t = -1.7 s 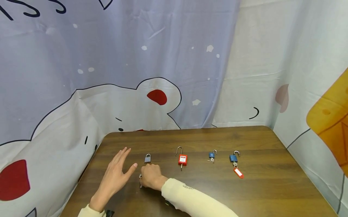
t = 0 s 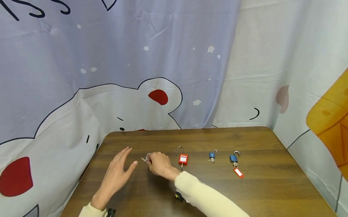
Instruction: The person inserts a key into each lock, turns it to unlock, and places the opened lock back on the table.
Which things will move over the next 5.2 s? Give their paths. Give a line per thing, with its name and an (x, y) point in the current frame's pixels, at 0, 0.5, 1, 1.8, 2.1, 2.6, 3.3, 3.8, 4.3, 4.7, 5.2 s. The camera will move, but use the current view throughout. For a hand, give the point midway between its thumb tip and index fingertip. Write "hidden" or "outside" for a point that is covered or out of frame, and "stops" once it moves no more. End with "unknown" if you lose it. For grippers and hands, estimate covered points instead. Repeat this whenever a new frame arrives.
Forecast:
bunch of silver keys: (146, 160) (162, 154) (176, 150) (195, 149) (198, 151) (200, 154) (197, 154) (194, 153) (196, 155) (197, 158) (201, 157)
left hand: (134, 154) (142, 151) (161, 146) (183, 141) (190, 141) (194, 144) (191, 144) (186, 142) (186, 143) (187, 145) (184, 143)
right hand: (148, 161) (162, 151) (175, 147) (193, 144) (197, 146) (197, 151) (197, 146) (192, 147) (191, 152) (193, 153) (196, 151)

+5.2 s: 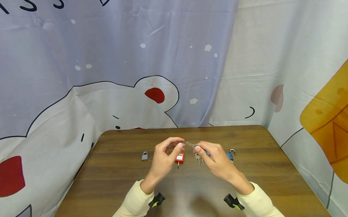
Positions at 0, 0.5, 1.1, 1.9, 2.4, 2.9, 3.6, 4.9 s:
bunch of silver keys: (197, 155) (202, 156) (205, 159) (204, 162) (204, 164) (203, 165) (203, 165) (205, 162)
left hand: (181, 142) (171, 140) (157, 138) (146, 143) (144, 149) (146, 152) (144, 158) (143, 156)
right hand: (193, 150) (197, 151) (200, 155) (200, 158) (199, 160) (199, 160) (198, 161) (201, 157)

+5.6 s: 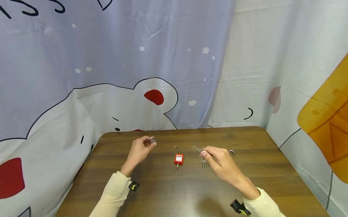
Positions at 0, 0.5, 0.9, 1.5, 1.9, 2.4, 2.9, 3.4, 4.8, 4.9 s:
small grey padlock: (153, 140) (162, 136) (167, 136) (174, 137) (176, 138) (180, 140) (182, 143) (184, 147) (186, 150) (186, 150)
bunch of silver keys: (203, 159) (202, 159) (201, 160) (196, 160) (194, 161) stops
left hand: (153, 142) (163, 138) (167, 138) (172, 137) (175, 138) (178, 140) (179, 144) (182, 147) (185, 150) (185, 150)
right hand: (199, 154) (197, 154) (197, 155) (192, 156) (191, 156) (190, 156) (190, 157) (189, 156) (190, 161) (190, 160)

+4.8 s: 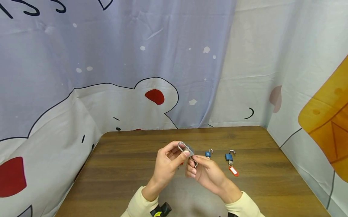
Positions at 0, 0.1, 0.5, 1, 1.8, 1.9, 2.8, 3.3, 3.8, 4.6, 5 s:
small grey padlock: (186, 149) (186, 149) (186, 151) (187, 152) (186, 159) (186, 159) (186, 158) (187, 158) (186, 158) (183, 158) (179, 156)
bunch of silver keys: (194, 162) (194, 162) (191, 165) (188, 168) (184, 173) (184, 173) (185, 173) (182, 173) (178, 170) (173, 164) (173, 171)
left hand: (185, 149) (185, 150) (185, 151) (186, 153) (187, 159) (187, 159) (187, 159) (185, 159) (183, 159) (180, 158) (177, 156)
right hand: (191, 160) (190, 160) (187, 161) (193, 150) (185, 156) (184, 156) (186, 154) (188, 152) (191, 153) (192, 154) (192, 151)

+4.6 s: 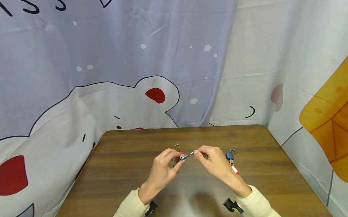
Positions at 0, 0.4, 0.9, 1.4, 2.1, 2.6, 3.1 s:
small grey padlock: (184, 157) (180, 155) (172, 151) (164, 149) (152, 154) (152, 154) hidden
bunch of silver keys: (175, 163) (175, 170) (168, 167) (160, 163) (151, 165) (152, 166) hidden
left hand: (181, 157) (178, 155) (170, 153) (162, 151) (151, 152) (149, 153) unknown
right hand: (193, 153) (193, 150) (192, 150) (193, 157) (193, 167) (192, 169) unknown

